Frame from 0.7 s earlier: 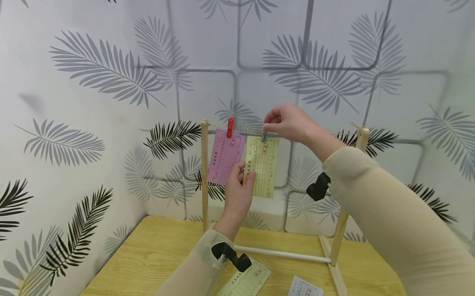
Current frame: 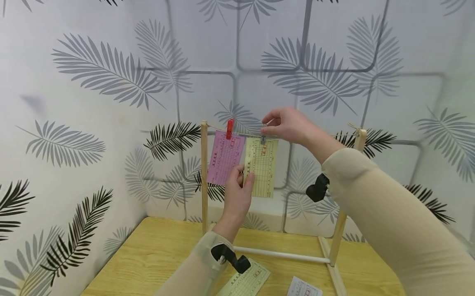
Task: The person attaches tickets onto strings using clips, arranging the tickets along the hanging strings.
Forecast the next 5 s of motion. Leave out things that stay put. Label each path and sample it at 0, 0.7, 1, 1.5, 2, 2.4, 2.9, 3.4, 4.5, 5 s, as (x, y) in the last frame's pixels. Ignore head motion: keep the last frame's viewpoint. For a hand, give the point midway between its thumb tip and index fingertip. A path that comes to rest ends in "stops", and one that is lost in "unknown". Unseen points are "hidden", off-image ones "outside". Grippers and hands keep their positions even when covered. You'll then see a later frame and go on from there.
left hand: (252, 168) (250, 174) (249, 178) (247, 189) (242, 203) (239, 213) (240, 230) (239, 244) (243, 262) (244, 265)
right hand: (261, 129) (275, 127) (283, 132) (294, 157) (302, 207) (311, 238) (313, 265) (317, 279) (321, 295) (324, 294)

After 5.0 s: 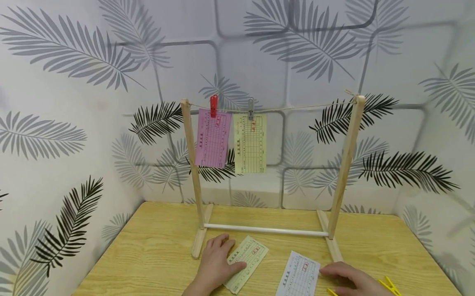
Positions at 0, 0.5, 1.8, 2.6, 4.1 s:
yellow paper ticket: (245, 264) (245, 263) (241, 260) (245, 258) (244, 249)
left hand: (241, 244) (242, 245) (241, 248) (241, 238) (237, 234)
right hand: (320, 268) (319, 270) (323, 277) stops

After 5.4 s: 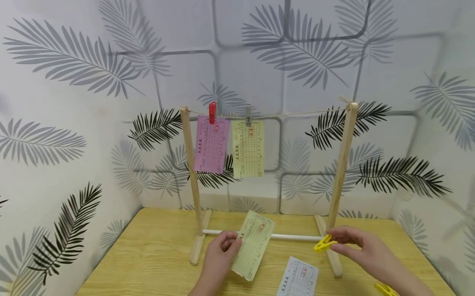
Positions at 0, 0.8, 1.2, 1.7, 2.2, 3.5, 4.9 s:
yellow paper ticket: (252, 245) (271, 209) (276, 191) (278, 174) (283, 165) (282, 156) (284, 153)
yellow clothespin: (324, 243) (321, 144) (309, 114) (294, 103) (288, 102) (284, 116) (283, 117)
left hand: (243, 231) (259, 200) (262, 185) (264, 169) (268, 161) (268, 154) (267, 155)
right hand: (322, 232) (318, 143) (305, 112) (290, 100) (285, 99) (279, 112) (278, 113)

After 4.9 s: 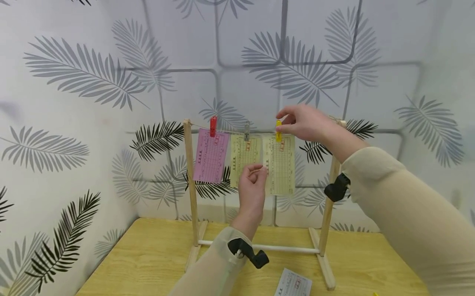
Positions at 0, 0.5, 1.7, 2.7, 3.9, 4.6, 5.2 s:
left hand: (264, 165) (261, 171) (258, 214) (269, 244) (278, 264) (279, 269) (283, 275)
right hand: (274, 127) (282, 122) (325, 212) (349, 251) (370, 276) (372, 283) (371, 283)

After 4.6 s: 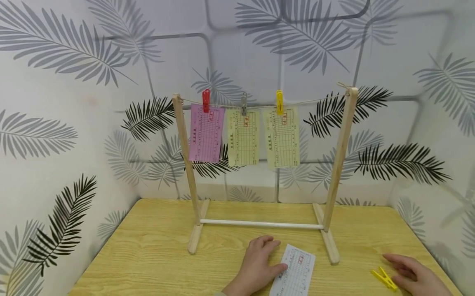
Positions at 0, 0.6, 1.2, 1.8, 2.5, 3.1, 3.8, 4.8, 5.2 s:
white paper ticket: (292, 273) (293, 273) (294, 273) (293, 272) (292, 270) (287, 265) (288, 264) (291, 265) (291, 259)
left hand: (281, 246) (285, 252) (286, 254) (286, 255) (286, 255) (278, 250) (278, 253) (279, 249) (279, 241)

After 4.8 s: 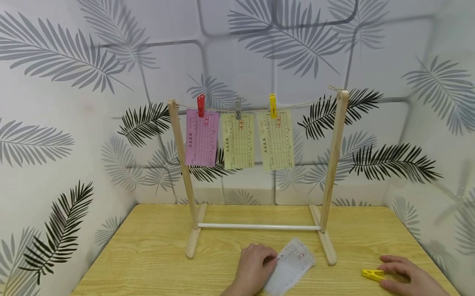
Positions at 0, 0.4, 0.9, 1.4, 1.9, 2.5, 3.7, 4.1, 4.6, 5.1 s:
white paper ticket: (288, 266) (288, 260) (282, 249) (279, 239) (281, 235) (286, 224) (306, 180) (309, 166) (311, 154) (311, 146)
yellow clothespin: (373, 275) (373, 274) (374, 272) (377, 261) (381, 246) (377, 201) (349, 104) (336, 92) (325, 89) (320, 92)
left hand: (277, 251) (276, 243) (271, 237) (269, 232) (270, 229) (274, 218) (290, 178) (293, 165) (294, 155) (296, 150)
right hand: (365, 260) (366, 260) (366, 259) (369, 252) (373, 231) (370, 194) (342, 103) (329, 90) (319, 88) (313, 90)

